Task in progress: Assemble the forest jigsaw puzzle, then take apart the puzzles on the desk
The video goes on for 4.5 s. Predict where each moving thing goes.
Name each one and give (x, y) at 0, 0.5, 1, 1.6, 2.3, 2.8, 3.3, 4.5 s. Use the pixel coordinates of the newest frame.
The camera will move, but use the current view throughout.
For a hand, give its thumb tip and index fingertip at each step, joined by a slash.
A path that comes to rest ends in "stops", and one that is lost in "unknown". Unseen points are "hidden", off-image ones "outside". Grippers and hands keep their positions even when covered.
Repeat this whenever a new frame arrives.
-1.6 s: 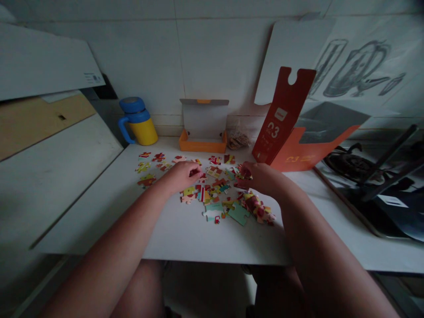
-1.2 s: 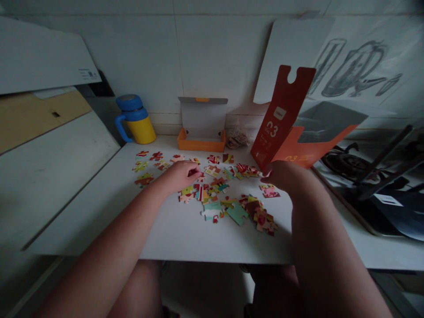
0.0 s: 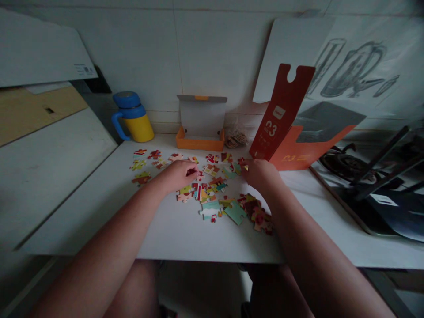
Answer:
red and blue striped puzzle piece: (198, 191) (198, 191) (198, 191) (198, 188) (196, 182) hidden hidden (108, 174)
yellow and pink puzzle piece: hidden hidden hidden hidden hidden (163, 179) (163, 179) (189, 174)
left hand: (200, 174)/(197, 178) (200, 175)/(197, 178) (200, 175)/(196, 179) (203, 198)/(202, 184) (201, 183)/(196, 177) unknown
right hand: (244, 168)/(245, 169) (241, 170)/(243, 162) (243, 173)/(243, 166) (234, 178)/(235, 176) (229, 181)/(230, 178) (251, 179)/(254, 179) (249, 219)/(248, 197) (227, 172)/(226, 165)

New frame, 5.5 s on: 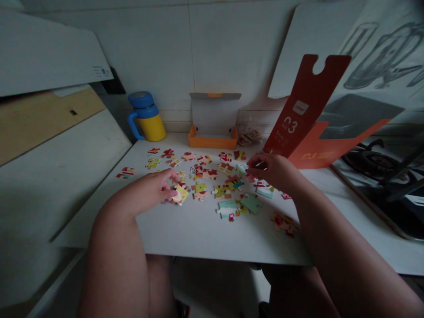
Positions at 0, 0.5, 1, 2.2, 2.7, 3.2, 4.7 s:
yellow and pink puzzle piece: (180, 194) (130, 189) hidden (137, 187) stops
dark pink corner puzzle piece: hidden (263, 167) (318, 194) hidden (328, 197) stops
plain mint green puzzle piece: (250, 203) (250, 203) (250, 203) (291, 194) (328, 200) (333, 202) (333, 202)
mint puzzle piece with white cloud: (227, 209) (227, 209) (227, 209) (222, 216) (222, 214) (222, 214) (240, 223)
mint puzzle piece with red stripe: (264, 190) (264, 190) (264, 190) (264, 190) (264, 190) (264, 190) (275, 187)
left hand: (181, 192)/(180, 185) (128, 187)/(123, 184) (181, 191)/(177, 185) (219, 234)/(224, 222) unknown
right hand: (249, 170)/(249, 168) (259, 163)/(260, 163) (318, 190)/(318, 190) (285, 203)/(292, 185) (313, 198)/(320, 188) (269, 192)/(267, 182) (269, 190)/(268, 190)

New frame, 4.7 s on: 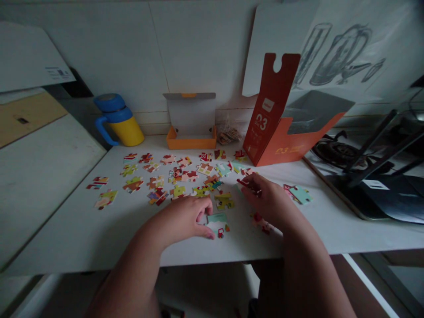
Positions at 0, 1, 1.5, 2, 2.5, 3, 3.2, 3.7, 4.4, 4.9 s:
plain mint green puzzle piece: (301, 194) (301, 194) (302, 190) (260, 204) (200, 224) (198, 224) (197, 223) (202, 225) (196, 226) (196, 226)
mint puzzle piece with red stripe: (248, 185) (244, 192) stops
left hand: (214, 240)/(210, 218) (214, 237)/(209, 218) (213, 237)/(209, 218) (213, 204)/(210, 202) (202, 216)/(204, 218) (200, 217)/(199, 216) (199, 215)/(194, 216) (206, 218)/(195, 215) (201, 201)/(199, 197) (191, 195)/(191, 190)
right hand: (244, 188)/(244, 188) (255, 186)/(254, 183) (291, 191)/(306, 187) unknown

